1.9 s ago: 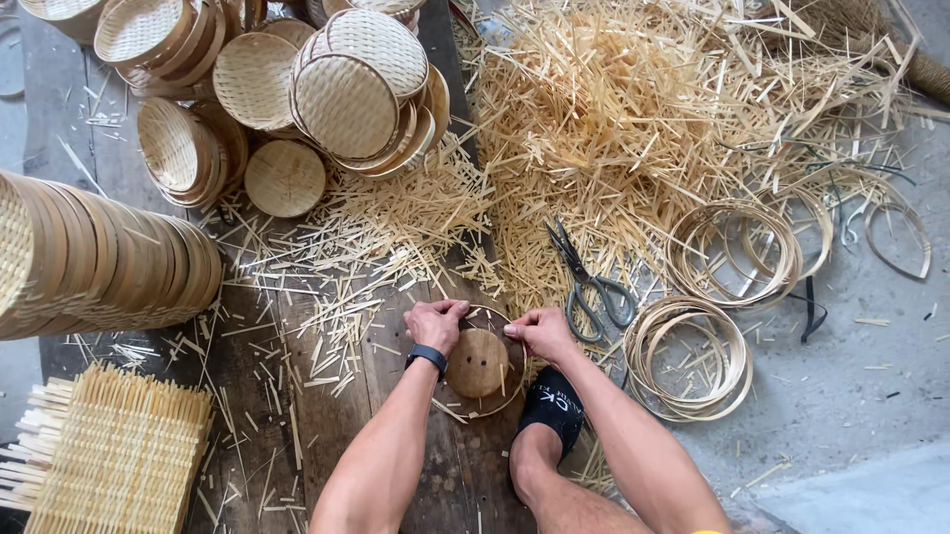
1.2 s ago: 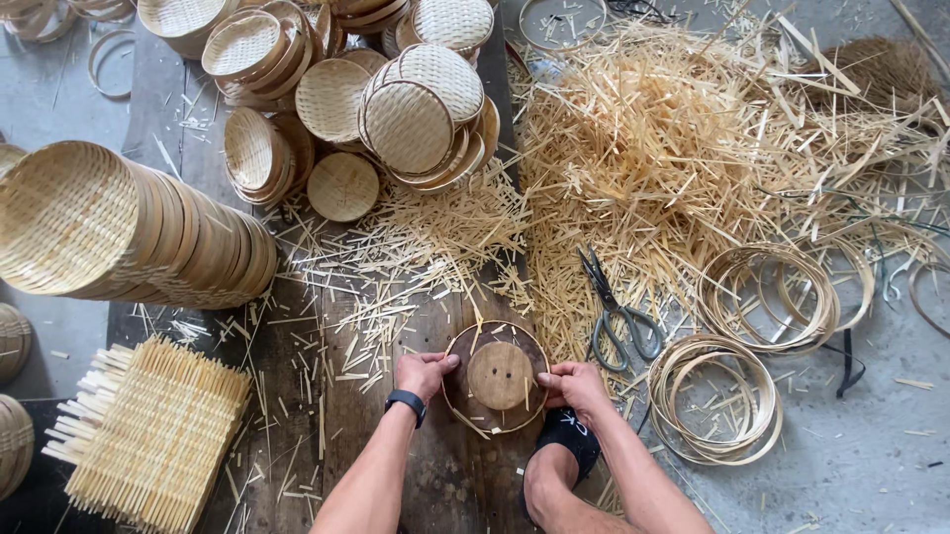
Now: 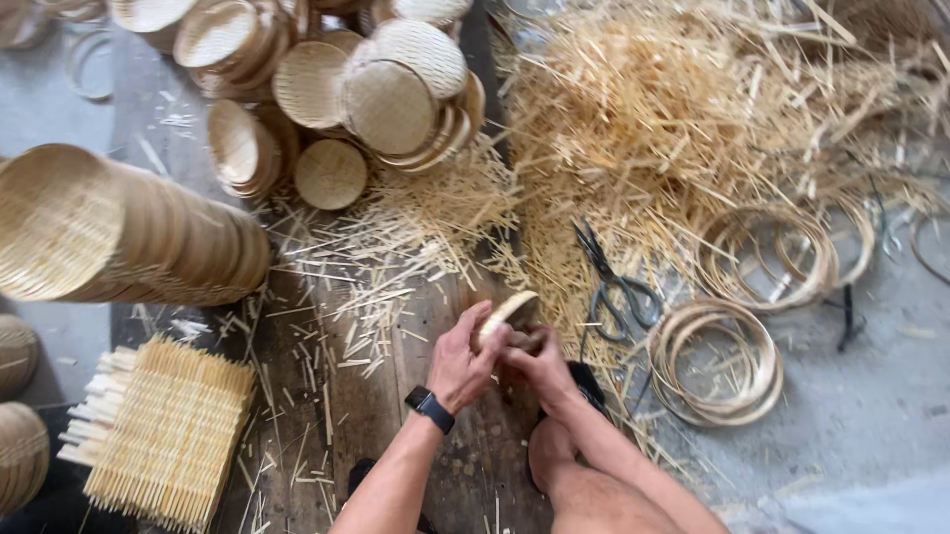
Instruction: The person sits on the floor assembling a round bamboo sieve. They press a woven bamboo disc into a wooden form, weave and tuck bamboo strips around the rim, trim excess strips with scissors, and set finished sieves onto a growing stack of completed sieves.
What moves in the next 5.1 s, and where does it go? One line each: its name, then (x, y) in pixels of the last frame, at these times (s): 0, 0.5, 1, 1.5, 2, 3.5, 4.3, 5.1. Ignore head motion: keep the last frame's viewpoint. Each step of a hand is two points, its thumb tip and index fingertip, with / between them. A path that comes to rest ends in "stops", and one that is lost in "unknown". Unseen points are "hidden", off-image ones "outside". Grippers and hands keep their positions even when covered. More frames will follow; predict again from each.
round wooden form: (518, 335) (550, 345) (564, 339) (497, 318) (511, 325) hidden hidden hidden
round woven bamboo sieve: (503, 316) (442, 322) (453, 301) (58, 156) (27, 188) (45, 220) stops
square woven bamboo mat: (166, 432) (166, 432) (166, 432) (166, 432) (166, 432) (415, 303) (454, 325) (454, 326)
left hand: (499, 331)/(484, 305) (388, 314)/(401, 311) (432, 357)/(444, 339) (149, 217)/(150, 212) (99, 241)/(121, 220) (437, 365)/(456, 331) (413, 337)/(403, 329) (364, 306)/(317, 297)
right hand: (505, 347)/(524, 326) (589, 358)/(567, 363) (597, 359)/(577, 349) (527, 319)/(513, 316) (554, 315)/(548, 322) (549, 299)/(521, 303) (502, 320)/(515, 304) (658, 404)/(671, 389)

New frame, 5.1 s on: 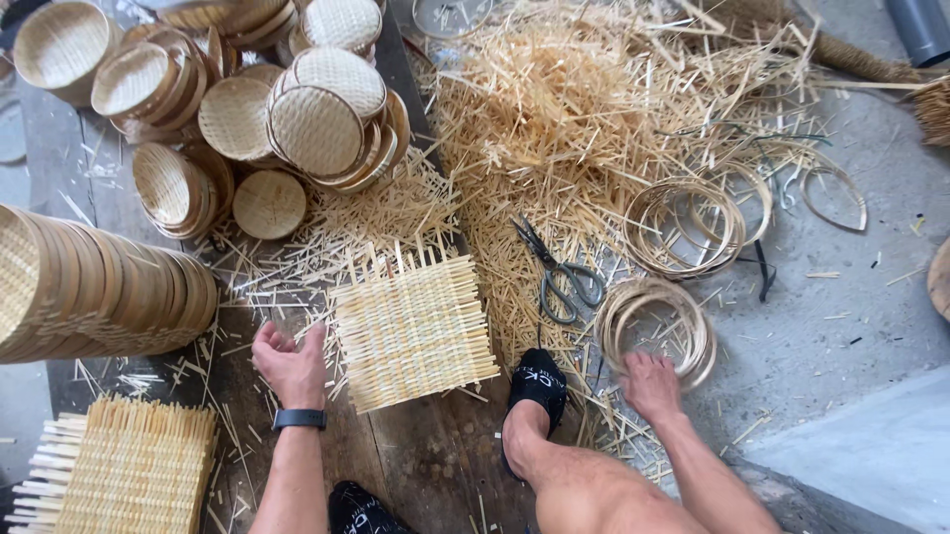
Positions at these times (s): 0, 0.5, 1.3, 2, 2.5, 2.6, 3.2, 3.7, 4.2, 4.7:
bamboo strip hoop: hidden (714, 304) (496, 310) (506, 417) (398, 277) (385, 287) (412, 311) (424, 320) stops
left hand: (319, 324)/(270, 323) (357, 307)/(315, 292) (406, 272)/(444, 272) (378, 276)/(416, 338) (305, 272)/(351, 273) (301, 273)/(337, 279) (326, 282)/(335, 300) (372, 327)/(368, 322) stops
right hand: (616, 375)/(625, 359) (664, 328)/(678, 324) (512, 387)/(499, 327) (426, 344)/(418, 336) (418, 371)/(429, 353) (423, 304)/(439, 281) (462, 260)/(462, 273) (471, 300)/(472, 291) stops

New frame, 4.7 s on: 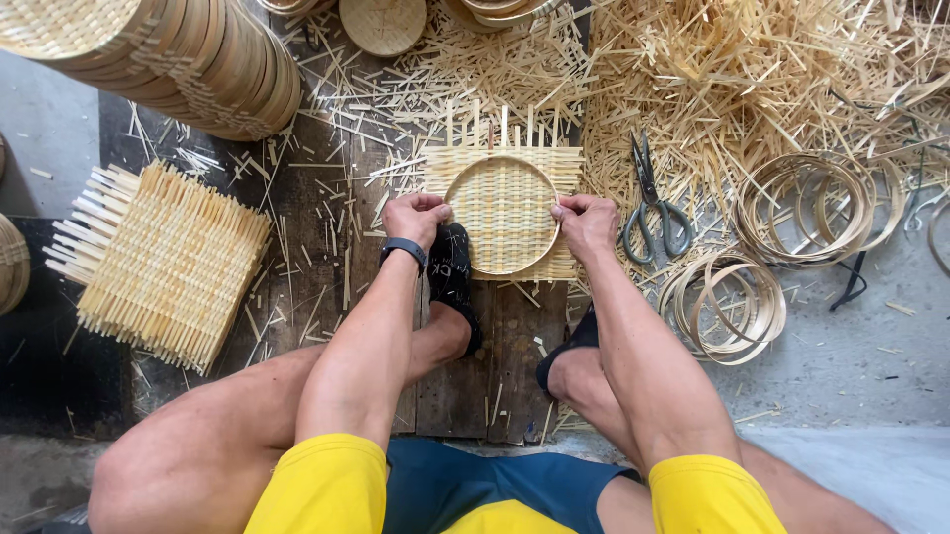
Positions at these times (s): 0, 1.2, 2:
bamboo strip hoop: (502, 214) (511, 226) (492, 235)
left hand: (449, 205)/(442, 199) (494, 172)/(496, 169) (498, 184)/(488, 169)
right hand: (556, 209)/(560, 200) (471, 277)/(465, 229) (542, 152)/(531, 162)

